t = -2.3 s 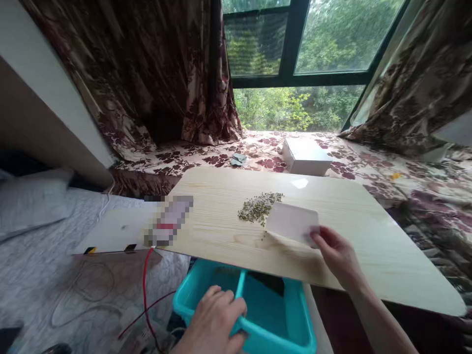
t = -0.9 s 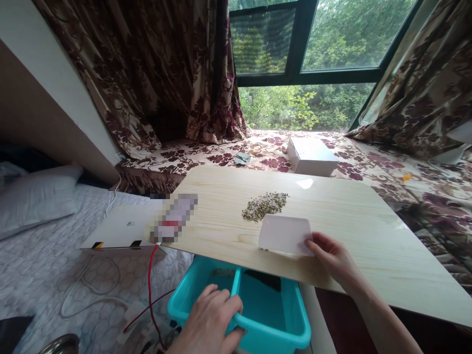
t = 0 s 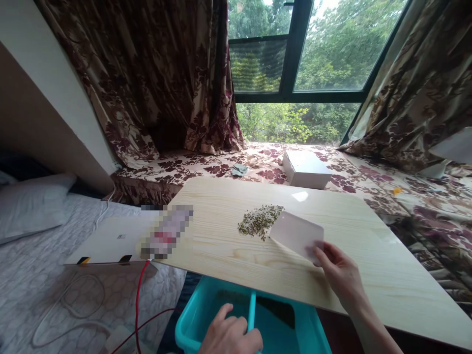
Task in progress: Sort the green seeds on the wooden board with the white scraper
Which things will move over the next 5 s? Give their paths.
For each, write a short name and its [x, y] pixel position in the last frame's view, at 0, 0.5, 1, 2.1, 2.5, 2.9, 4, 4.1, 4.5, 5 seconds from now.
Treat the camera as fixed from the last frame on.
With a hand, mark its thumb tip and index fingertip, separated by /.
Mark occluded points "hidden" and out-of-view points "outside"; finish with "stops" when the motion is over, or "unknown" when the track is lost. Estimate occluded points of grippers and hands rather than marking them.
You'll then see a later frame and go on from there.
white plastic scraper: [297, 236] [289, 238] [291, 242] [293, 239] [287, 241] [279, 253] [278, 248] [291, 237] [292, 228] [285, 230]
teal two-compartment bin: [252, 321] [253, 325] [251, 326] [247, 327] [235, 327] [226, 325] [223, 323] [232, 327] [252, 331] [244, 329]
left hand: [253, 346]/[253, 345] [250, 339]/[255, 346] outside/[250, 347] outside/[243, 349] outside/[234, 351] [218, 352]/[227, 348] [218, 349]/[225, 343] outside/[232, 351] outside/[249, 352] outside/[245, 351]
right hand: [313, 245]/[312, 241] [305, 245]/[303, 241] [308, 252]/[307, 249] [308, 248]/[307, 243] [303, 250]/[303, 245] [299, 258]/[297, 256] [298, 255]/[295, 253] [306, 247]/[306, 243] [306, 238]/[304, 234] [301, 240]/[298, 236]

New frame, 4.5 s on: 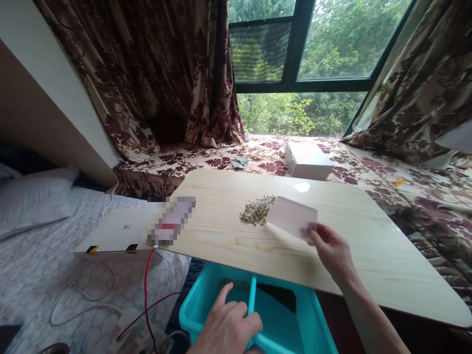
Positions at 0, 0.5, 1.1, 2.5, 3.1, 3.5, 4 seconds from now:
white plastic scraper: [293, 217] [287, 219] [294, 230] [258, 219] [283, 235] [268, 233] [262, 255]
teal two-compartment bin: [254, 311] [247, 309] [247, 309] [223, 301] [217, 300] [219, 299] [228, 299]
left hand: [259, 344]/[251, 329] [245, 335]/[248, 328] [245, 336]/[247, 329] [220, 322]/[227, 316] [214, 316]/[221, 312] [215, 319]/[222, 314] [224, 324]/[230, 317]
right hand: [307, 227]/[305, 223] [302, 228]/[299, 225] [311, 239]/[311, 235] [274, 224]/[271, 221] [300, 244]/[299, 241] [282, 240]/[281, 240] [283, 260]/[279, 256]

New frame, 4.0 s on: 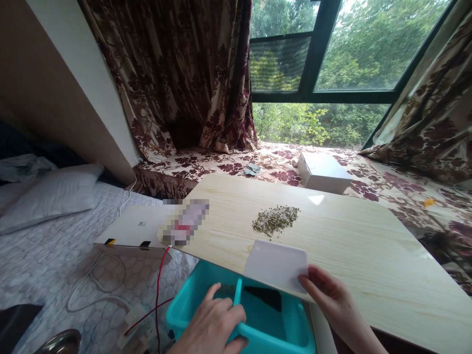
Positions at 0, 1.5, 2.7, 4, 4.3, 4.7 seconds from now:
white plastic scraper: [277, 266] [286, 278] [299, 238] [293, 245] [290, 237] [285, 269]
right hand: [300, 275]/[295, 271] [311, 289]/[307, 283] [316, 251]/[315, 247] [311, 256]/[308, 254] [306, 247]/[303, 245] [309, 275]/[303, 270]

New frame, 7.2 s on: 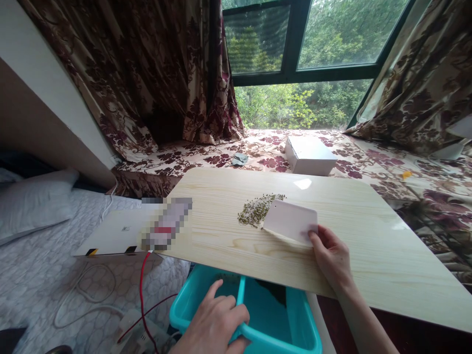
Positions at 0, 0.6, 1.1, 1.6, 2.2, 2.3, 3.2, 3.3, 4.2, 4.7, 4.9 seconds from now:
white plastic scraper: [291, 221] [287, 222] [283, 223] [284, 220] [284, 223] [287, 223] [286, 223] [285, 225] [280, 225] [283, 229] [279, 234]
teal two-compartment bin: [243, 311] [242, 311] [241, 311] [240, 304] [237, 297] [237, 297] [234, 297] [233, 298] [229, 301] [218, 305] [219, 306]
left hand: [237, 335]/[243, 331] [236, 332]/[243, 328] [236, 333]/[243, 329] [239, 328]/[240, 323] [235, 314]/[235, 318] [238, 320]/[234, 318] [234, 319]/[230, 320] [234, 319]/[229, 319] [222, 327]/[229, 322] [212, 332]/[219, 324] [212, 332]/[221, 325]
right hand: [310, 230]/[306, 225] [306, 232]/[304, 225] [302, 232]/[299, 227] [302, 229]/[299, 223] [303, 231]/[301, 225] [305, 230]/[303, 225] [305, 232]/[302, 225] [304, 232]/[302, 226] [299, 233]/[298, 227] [301, 237]/[301, 232] [298, 242]/[296, 237]

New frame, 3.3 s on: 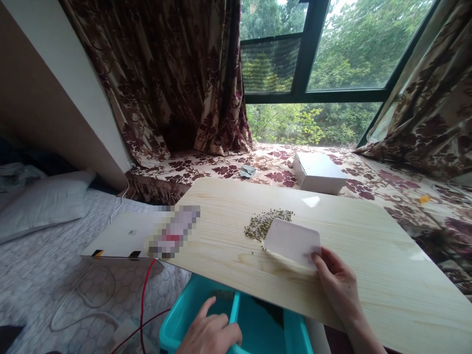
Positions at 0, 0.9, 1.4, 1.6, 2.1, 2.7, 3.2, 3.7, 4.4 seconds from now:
white plastic scraper: [293, 244] [288, 243] [291, 248] [287, 252] [282, 245] [272, 276] [300, 236] [294, 236] [294, 238]
teal two-compartment bin: [235, 319] [231, 322] [220, 325] [220, 325] [220, 326] [219, 328] [250, 328] stops
left hand: [235, 343]/[229, 343] [222, 351]/[230, 346] outside/[220, 347] outside/[222, 348] outside/[222, 347] outside/[220, 351] [248, 350]/outside stops
right hand: [313, 253]/[311, 246] [308, 253]/[307, 247] [310, 258]/[309, 252] [306, 263]/[305, 257] [301, 257]/[299, 251] [294, 276]/[290, 270] [319, 249]/[316, 242] [313, 248]/[309, 241] [313, 250]/[310, 242]

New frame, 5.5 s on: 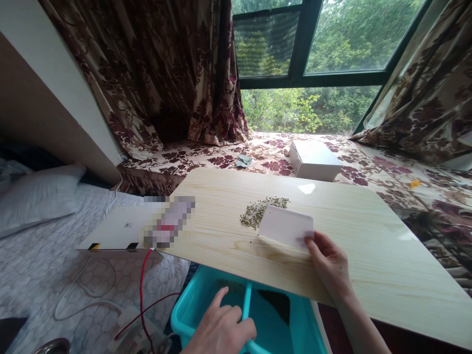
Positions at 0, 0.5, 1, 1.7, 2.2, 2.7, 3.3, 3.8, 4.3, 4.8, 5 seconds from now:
white plastic scraper: [286, 228] [284, 231] [283, 236] [266, 262] [309, 233] [289, 249] [304, 233] [285, 250] [299, 231] [276, 242] [264, 264]
teal two-compartment bin: [247, 314] [244, 313] [232, 306] [220, 307] [257, 316] [267, 322] [268, 321] [268, 322] [266, 322] stops
left hand: [254, 350]/[244, 335] [243, 352]/[244, 339] [230, 338]/[228, 328] [212, 335]/[219, 330] [253, 331]/[247, 348] outside/[258, 345] [273, 350]/[260, 341] outside/[260, 341] outside/[261, 340] outside/[259, 342] outside/[258, 342]
right hand: [306, 237]/[303, 231] [305, 238]/[302, 232] [302, 247]/[300, 241] [288, 265]/[284, 263] [326, 248]/[325, 244] [311, 262]/[307, 260] [321, 246]/[319, 242] [306, 261]/[302, 258] [316, 243]/[315, 239] [295, 252]/[292, 251] [286, 272]/[282, 274]

